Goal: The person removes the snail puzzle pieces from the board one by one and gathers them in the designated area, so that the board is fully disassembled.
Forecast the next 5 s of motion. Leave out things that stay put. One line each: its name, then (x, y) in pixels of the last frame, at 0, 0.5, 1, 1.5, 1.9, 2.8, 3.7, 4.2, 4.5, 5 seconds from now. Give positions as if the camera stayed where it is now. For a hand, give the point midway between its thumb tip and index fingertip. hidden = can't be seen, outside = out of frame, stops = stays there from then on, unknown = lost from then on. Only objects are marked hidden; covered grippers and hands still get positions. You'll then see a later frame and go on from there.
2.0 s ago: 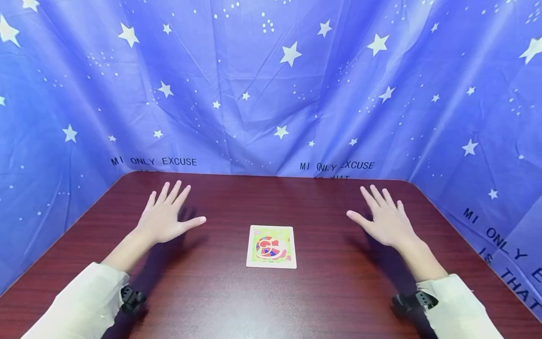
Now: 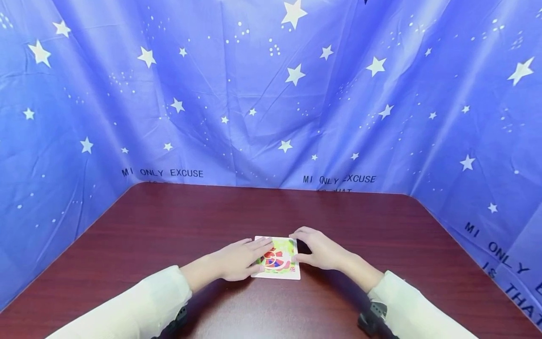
right hand: (295, 249) (292, 251) (293, 252) (293, 250) (293, 248) (295, 247) (293, 244) (292, 245) (293, 244) (297, 236)

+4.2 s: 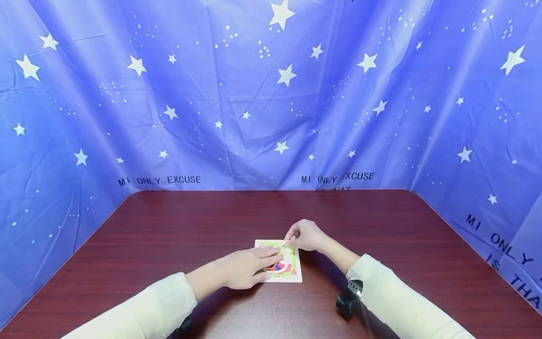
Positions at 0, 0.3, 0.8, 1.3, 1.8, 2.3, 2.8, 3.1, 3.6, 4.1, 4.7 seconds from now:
yellow-green corner puzzle piece: (290, 245) (291, 244) (294, 239) (307, 235) (322, 233) (336, 228) (341, 228) stops
right hand: (291, 247) (292, 246) (297, 237) (311, 232) (324, 229) (339, 225) (345, 225) (347, 227) (344, 222) (325, 225) (299, 240)

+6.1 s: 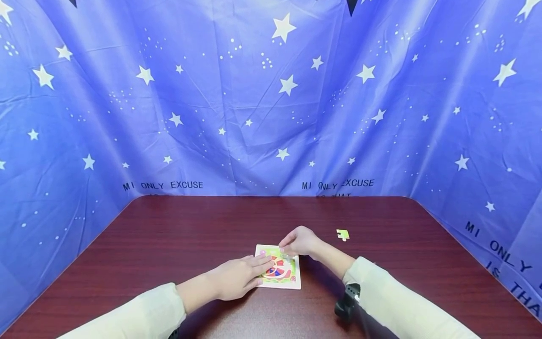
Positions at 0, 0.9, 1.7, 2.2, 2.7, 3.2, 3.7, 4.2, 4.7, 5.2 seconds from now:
green two-tab edge puzzle piece: (278, 251) (280, 247) (296, 242) (311, 237) (323, 234) stops
right hand: (284, 252) (285, 249) (303, 241) (317, 235) (329, 233) stops

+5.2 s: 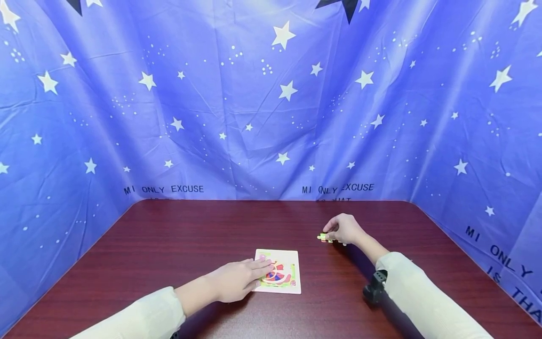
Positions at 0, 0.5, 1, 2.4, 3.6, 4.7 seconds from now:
right hand: (330, 237) (315, 238) (291, 247) (273, 250) (271, 252) (276, 245)

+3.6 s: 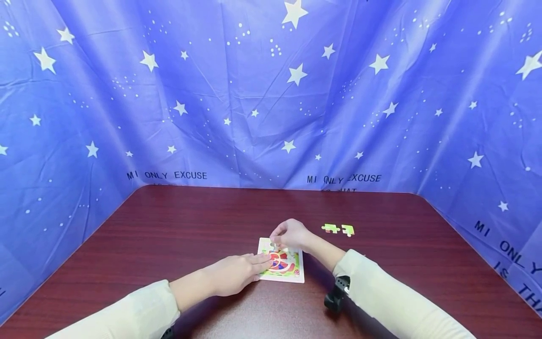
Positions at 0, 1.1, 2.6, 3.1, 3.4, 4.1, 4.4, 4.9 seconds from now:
green and pink corner puzzle piece: (273, 244) (276, 239) (312, 225) (313, 226) (313, 227) hidden hidden hidden
right hand: (275, 243) (281, 236) (319, 222) (321, 224) (321, 223) (305, 231) (300, 237) (296, 246)

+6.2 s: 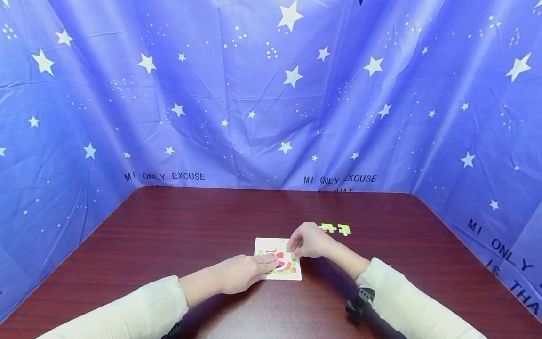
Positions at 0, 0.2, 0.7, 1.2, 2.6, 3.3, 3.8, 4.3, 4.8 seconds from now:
edge puzzle piece with red tab: (289, 258) (289, 258) (289, 256) (289, 255) (290, 255) (293, 254) (305, 239) (331, 243) (347, 240)
right hand: (294, 256) (293, 256) (293, 256) (295, 260) (296, 261) (297, 255) (311, 239) (337, 242) (353, 240)

